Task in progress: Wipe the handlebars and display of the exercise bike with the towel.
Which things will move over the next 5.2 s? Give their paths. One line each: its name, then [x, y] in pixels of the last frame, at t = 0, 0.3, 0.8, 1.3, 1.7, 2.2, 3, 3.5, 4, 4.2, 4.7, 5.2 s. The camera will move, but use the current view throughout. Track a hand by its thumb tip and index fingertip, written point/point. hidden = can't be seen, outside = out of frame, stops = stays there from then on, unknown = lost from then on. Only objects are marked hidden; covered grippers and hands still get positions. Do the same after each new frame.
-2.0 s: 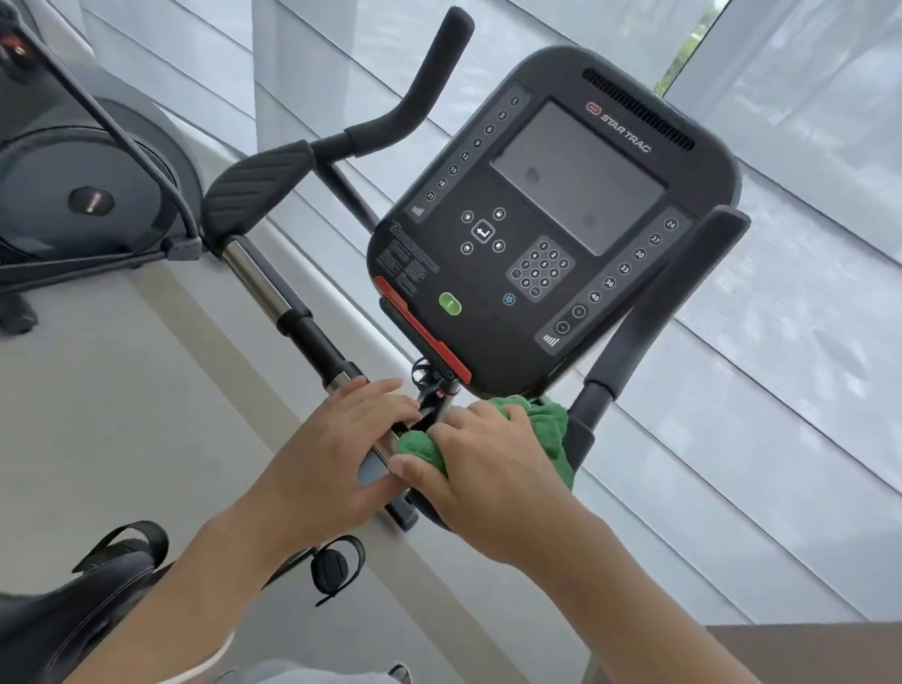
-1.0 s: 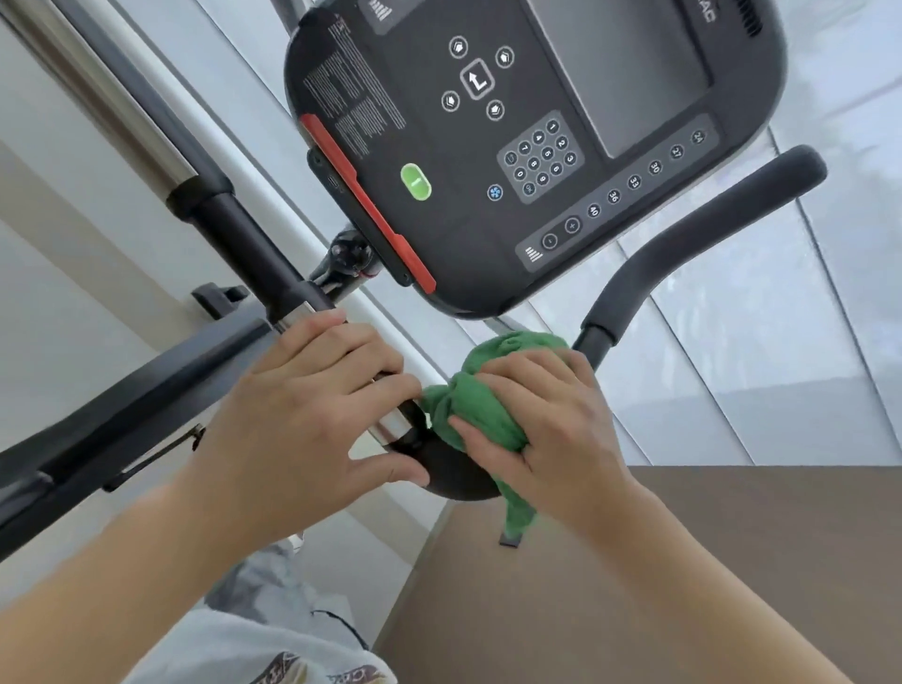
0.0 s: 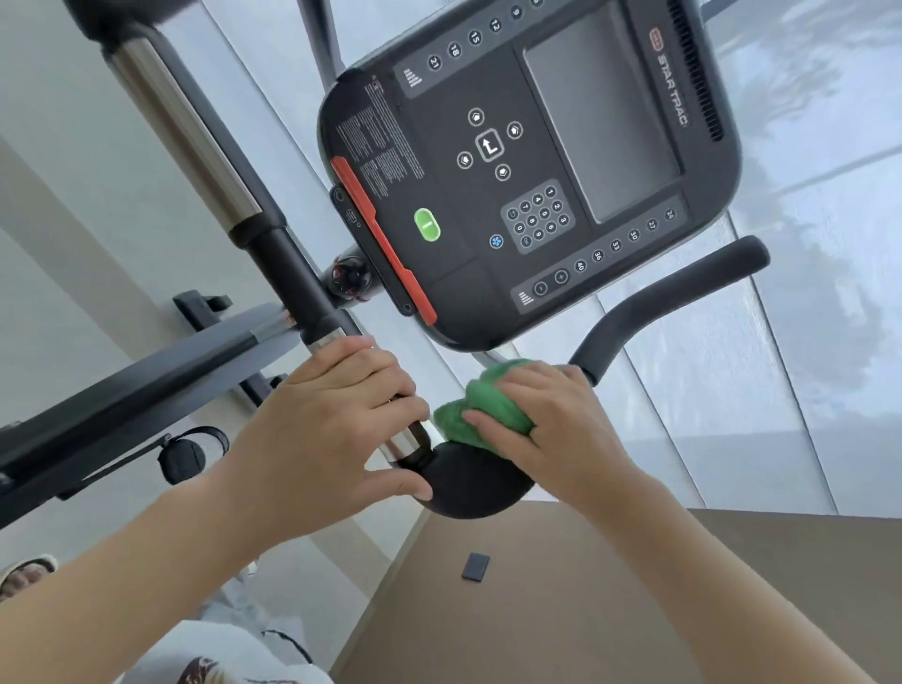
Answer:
green towel: [486, 402] [519, 381] [510, 400] [509, 419] [559, 483] [620, 355] [708, 311] [584, 397] [566, 454] [568, 474] outside hidden
left hand: [437, 479]/[416, 414] [437, 481]/[414, 415] [437, 482]/[416, 416] [437, 483]/[414, 416] [440, 490]/[423, 418] [539, 443]/[534, 420] [576, 437]/[579, 411] [573, 438]/[574, 409] [552, 447]/[543, 407] [518, 518]/[523, 458] outside unknown
right hand: [468, 411]/[494, 426] [483, 363]/[520, 363] [480, 389]/[527, 409] [479, 464]/[485, 436] [567, 524]/[559, 491] [596, 364]/[605, 343] [726, 312]/[763, 271] [584, 411]/[595, 376] [568, 461]/[579, 425] [561, 482]/[578, 454] outside unknown

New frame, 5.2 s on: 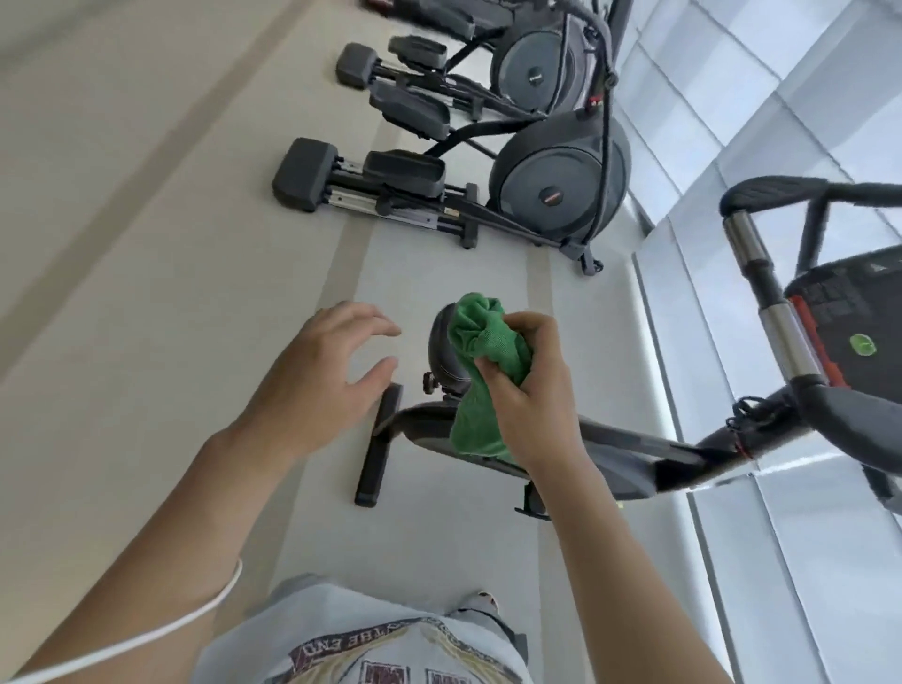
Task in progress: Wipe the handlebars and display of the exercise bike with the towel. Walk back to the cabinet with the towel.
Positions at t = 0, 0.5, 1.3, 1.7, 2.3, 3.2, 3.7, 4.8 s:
green towel: [486, 364] [256, 330] [152, 296] [15, 284] outside outside outside outside
left hand: [387, 364]/[396, 339] [218, 355]/[199, 299] [74, 334]/[51, 305] outside outside outside outside outside
right hand: [484, 358]/[503, 326] [255, 348]/[241, 299] [178, 287]/[134, 266] [42, 263]/outside outside outside outside outside

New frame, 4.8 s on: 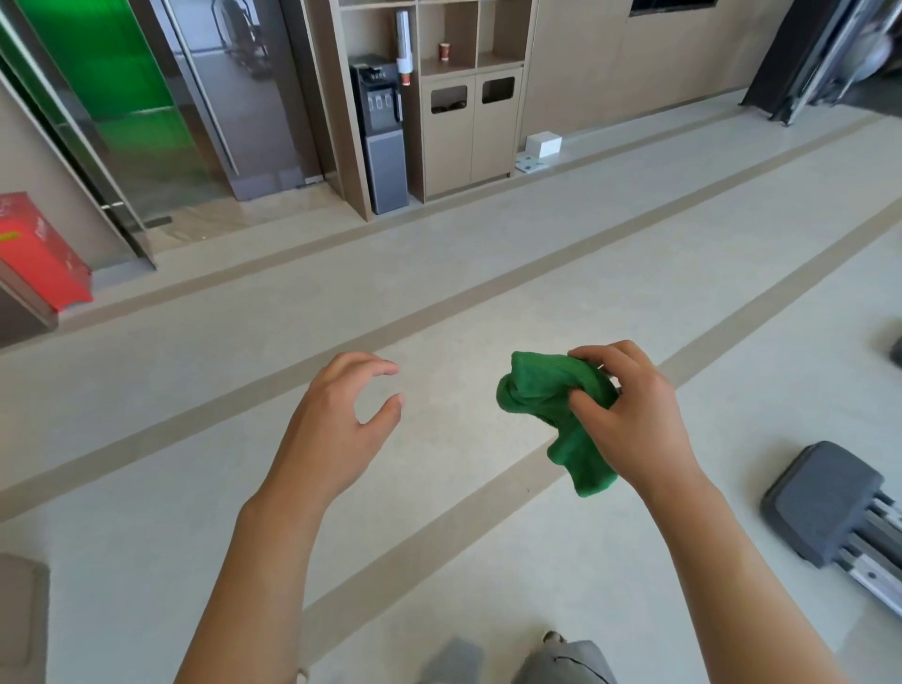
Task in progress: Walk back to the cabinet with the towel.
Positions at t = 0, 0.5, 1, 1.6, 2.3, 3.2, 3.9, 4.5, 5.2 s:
green towel: [555, 402] [551, 281] [561, 211] [512, 156] [475, 117] [488, 82] [444, 59] [451, 45] [446, 39]
left hand: [395, 396]/[397, 375] [436, 282]/[436, 269] [467, 219]/[470, 207] [429, 154]/[432, 146] [412, 117]/[414, 112] [441, 79]/[442, 75] [402, 58]/[403, 55] [417, 47]/[419, 43] [416, 38]/[418, 33]
right hand: [579, 394]/[566, 364] [565, 276]/[555, 253] [572, 208]/[565, 189] [521, 154]/[515, 137] [483, 115]/[477, 101] [494, 80]/[489, 69] [449, 58]/[445, 47] [454, 44]/[450, 34] [449, 37]/[445, 29]

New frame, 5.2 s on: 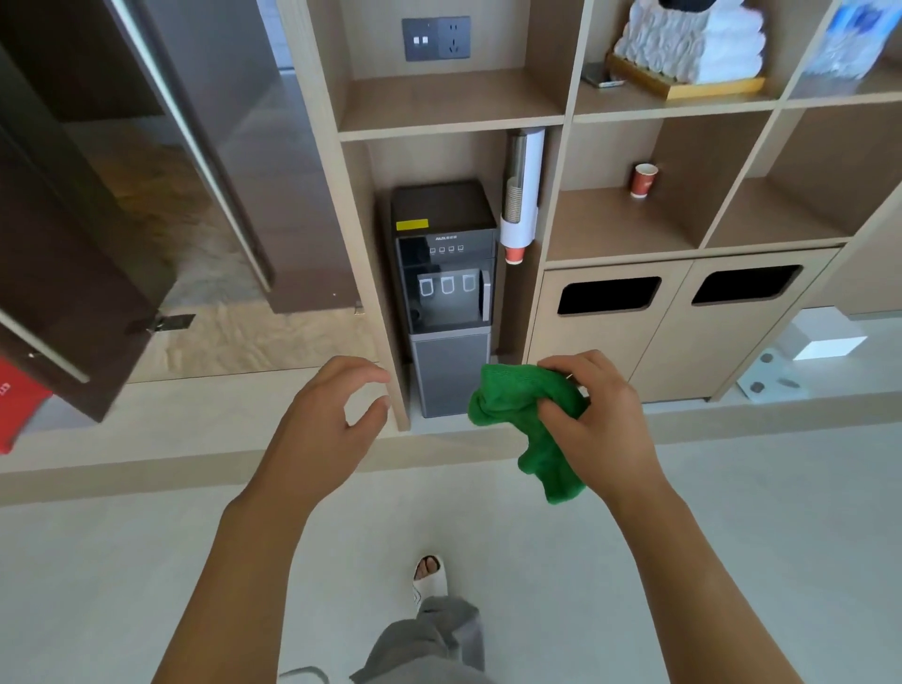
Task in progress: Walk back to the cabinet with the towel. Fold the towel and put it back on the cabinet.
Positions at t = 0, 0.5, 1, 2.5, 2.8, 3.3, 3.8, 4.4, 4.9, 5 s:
green towel: [527, 413] [495, 266] [487, 205] [456, 71] [451, 74] [451, 86] [451, 68] [462, 99] [452, 70] [454, 75]
left hand: [380, 402]/[393, 385] [385, 247]/[394, 236] [422, 190]/[427, 180] [430, 49]/[427, 31] [438, 77]/[439, 61] [434, 101]/[438, 93] [399, 56]/[405, 45] [441, 96]/[437, 74] [370, 59]/[384, 37] [370, 61]/[382, 40]
right hand: [547, 404]/[537, 370] [511, 260]/[504, 233] [498, 198]/[492, 177] [478, 57]/[470, 47] [467, 89]/[468, 72] [466, 90]/[468, 75] [488, 23]/[485, 25] [480, 84]/[479, 70] [520, 58]/[516, 57] [528, 69]/[526, 70]

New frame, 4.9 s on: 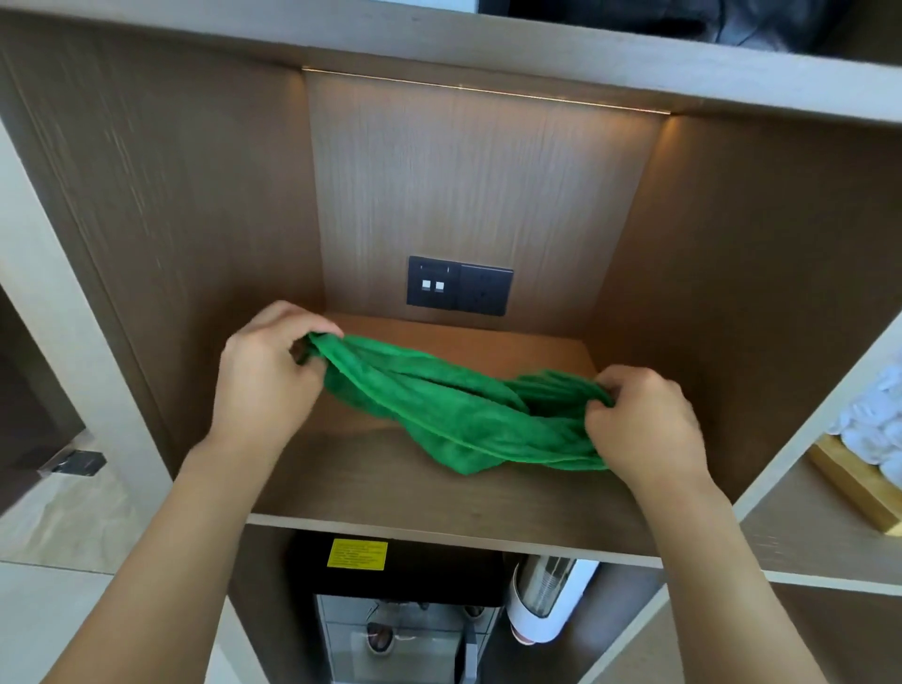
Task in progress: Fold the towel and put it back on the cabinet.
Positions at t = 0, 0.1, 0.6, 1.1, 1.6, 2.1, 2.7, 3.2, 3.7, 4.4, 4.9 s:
green towel: [462, 409] [464, 420] [458, 450] [456, 479] [459, 496] [464, 531] [463, 529] [466, 511] [468, 493] [461, 513] [463, 504]
left hand: [305, 363]/[338, 335] [301, 370]/[331, 345] [446, 443]/[462, 406] [452, 488]/[434, 451] [457, 472]/[450, 414] [432, 462]/[432, 419] [434, 486]/[422, 431] [425, 407]/[427, 372] [419, 509]/[429, 446] [406, 509]/[410, 449] [362, 534]/[392, 488]
right hand: [600, 405]/[590, 399] [612, 426]/[607, 422] [484, 440]/[492, 400] [490, 430]/[506, 400] [497, 495]/[496, 412] [483, 458]/[498, 414] [490, 477]/[520, 423] [504, 433]/[498, 398] [534, 531]/[524, 473] [528, 557]/[534, 464] [557, 531]/[548, 498]

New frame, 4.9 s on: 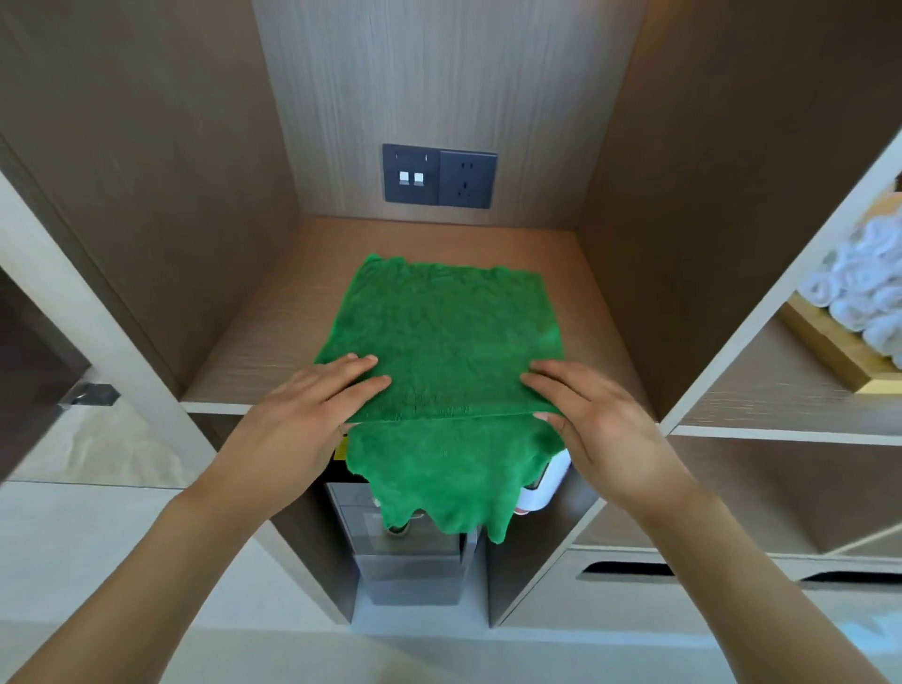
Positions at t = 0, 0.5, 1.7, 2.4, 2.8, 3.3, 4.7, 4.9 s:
green towel: [448, 388] [429, 430] [447, 393] [440, 338] [437, 331] [437, 331] [446, 319] [451, 321]
left hand: [354, 419]/[379, 377] [249, 336]/[264, 315] [397, 330]/[409, 301] [393, 356]/[406, 318] [409, 447]/[417, 400] [386, 361]/[388, 367] [348, 343]/[367, 332] [357, 343]/[381, 332]
right hand: [538, 405]/[531, 378] [611, 312]/[588, 304] [469, 329]/[475, 290] [472, 355]/[465, 312] [450, 441]/[442, 388] [432, 420]/[441, 372] [552, 365]/[522, 354] [570, 321]/[534, 303]

